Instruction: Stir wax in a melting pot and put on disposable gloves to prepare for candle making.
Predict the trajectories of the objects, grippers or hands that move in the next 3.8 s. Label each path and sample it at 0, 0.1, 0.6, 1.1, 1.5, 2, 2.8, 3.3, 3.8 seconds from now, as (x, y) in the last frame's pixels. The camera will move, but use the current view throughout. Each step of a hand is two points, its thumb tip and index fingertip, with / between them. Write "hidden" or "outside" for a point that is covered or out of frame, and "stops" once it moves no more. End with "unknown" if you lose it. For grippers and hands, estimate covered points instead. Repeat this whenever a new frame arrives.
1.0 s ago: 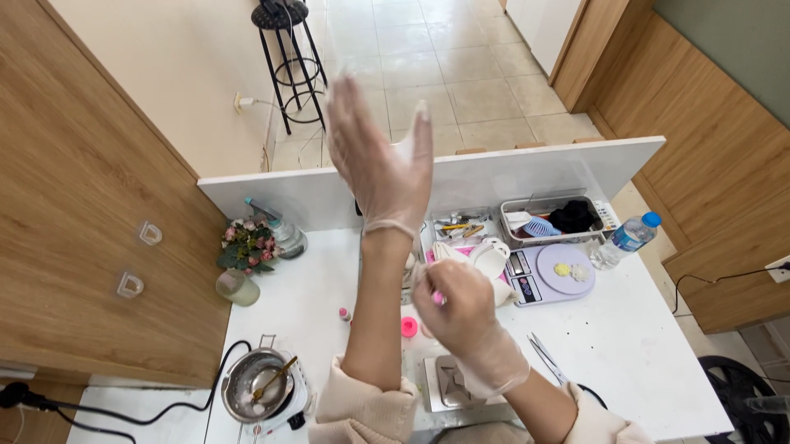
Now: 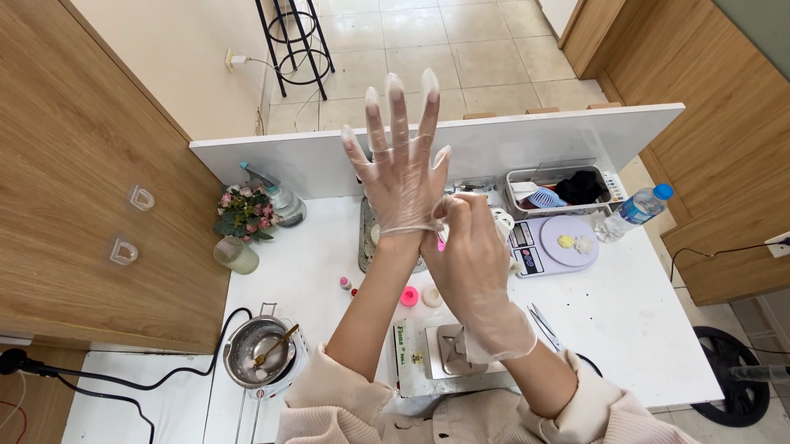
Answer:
left hand: (452, 150)/(426, 96) (448, 154)/(431, 99) (445, 158)/(389, 102) (336, 133)/(379, 80) (369, 151)/(389, 100) (239, 197)/(290, 113) (175, 280)/(209, 205) (190, 283)/(175, 253) (111, 368)/(79, 362)
right hand: (428, 229)/(442, 217) (426, 234)/(437, 220) (413, 265)/(420, 261) (410, 271)/(433, 238) (407, 283)/(426, 256) (393, 321)/(398, 313) (315, 390)/(338, 296) (308, 372)/(301, 342) outside/(277, 442)

